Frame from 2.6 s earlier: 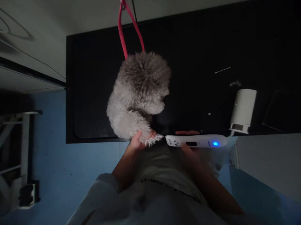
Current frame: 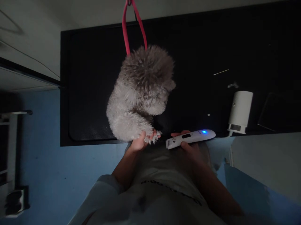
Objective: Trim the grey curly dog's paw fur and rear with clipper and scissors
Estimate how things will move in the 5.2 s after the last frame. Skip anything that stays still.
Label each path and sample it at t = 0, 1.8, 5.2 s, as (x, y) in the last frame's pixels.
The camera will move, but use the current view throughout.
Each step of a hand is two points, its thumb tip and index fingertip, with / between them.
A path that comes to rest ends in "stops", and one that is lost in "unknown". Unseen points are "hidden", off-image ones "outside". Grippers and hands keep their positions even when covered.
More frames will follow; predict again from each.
white electric pet clipper: (190, 138) (186, 144) (184, 132)
grey curly dog: (139, 95) (140, 92) (139, 104)
right hand: (180, 140)/(182, 134) (170, 146)/(177, 135) (175, 131)/(176, 128)

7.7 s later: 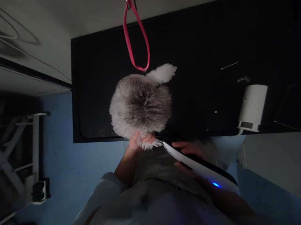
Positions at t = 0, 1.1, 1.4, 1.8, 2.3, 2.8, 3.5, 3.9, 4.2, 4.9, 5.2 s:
white electric pet clipper: (198, 167) (182, 132) (181, 131) (188, 135) (189, 138) (191, 140) (194, 143) (186, 130) (185, 130) (199, 161) (201, 165)
grey curly dog: (140, 106) (141, 100) (142, 99) (143, 96) (143, 95) (145, 93) (141, 100) stops
left hand: (137, 131)/(139, 140) (145, 134)/(145, 143) (145, 133)/(147, 144) (145, 132)/(148, 143) (146, 133)/(148, 144) (145, 128)/(148, 140) (147, 130)/(149, 142) (148, 131)/(149, 142) (148, 131)/(149, 143) (146, 129)/(148, 141) (145, 128)/(148, 140)
right hand: (177, 162)/(183, 152) (178, 134)/(176, 134) (176, 132)/(176, 133) (178, 138)/(179, 134) (179, 140)/(181, 135) unknown

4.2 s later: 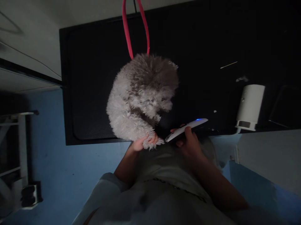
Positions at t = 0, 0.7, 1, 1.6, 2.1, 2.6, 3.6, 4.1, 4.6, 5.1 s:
white electric pet clipper: (186, 130) (202, 162) (204, 167) (194, 147) (175, 149) (174, 152) (193, 136) (181, 141) (180, 138) (177, 136)
grey curly dog: (140, 98) (140, 99) (140, 98) (141, 100) (149, 100) (148, 106) hidden hidden hidden (145, 103)
left hand: (149, 132)/(150, 144) (147, 130)/(149, 142) (146, 130)/(148, 142) (146, 131)/(147, 143) (149, 130)/(148, 138) (143, 141)/(152, 138) unknown
right hand: (187, 124)/(182, 127) (183, 158)/(186, 151) (182, 160)/(185, 155) (185, 154)/(183, 141) (175, 157)/(165, 148) (168, 164)/(165, 156) (182, 138)/(182, 132) (167, 144)/(174, 136) (173, 138)/(174, 134) (173, 134)/(170, 136)

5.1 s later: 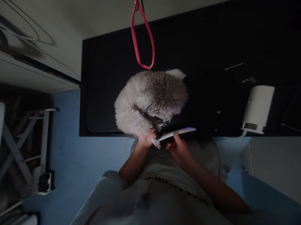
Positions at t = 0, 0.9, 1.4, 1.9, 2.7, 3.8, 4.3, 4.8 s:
white electric pet clipper: (177, 134) (182, 137) (187, 139) (179, 160) (180, 166) (191, 164) (166, 166) (165, 165)
grey curly dog: (149, 102) (148, 102) (147, 101) (146, 100) (143, 104) (143, 101) stops
right hand: (173, 131)/(171, 134) (178, 132)/(176, 136) (181, 139)/(181, 136) (168, 158)/(171, 149) (172, 158)/(174, 154) (177, 164)/(177, 153) (166, 159)/(161, 156) (166, 161)/(158, 158)

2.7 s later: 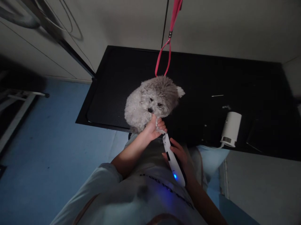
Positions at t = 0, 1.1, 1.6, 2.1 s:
white electric pet clipper: (173, 160) (183, 157) (160, 161) (159, 160)
right hand: (167, 154)/(170, 148) (171, 157)/(173, 147) (161, 155)/(156, 152) (160, 157)/(153, 153)

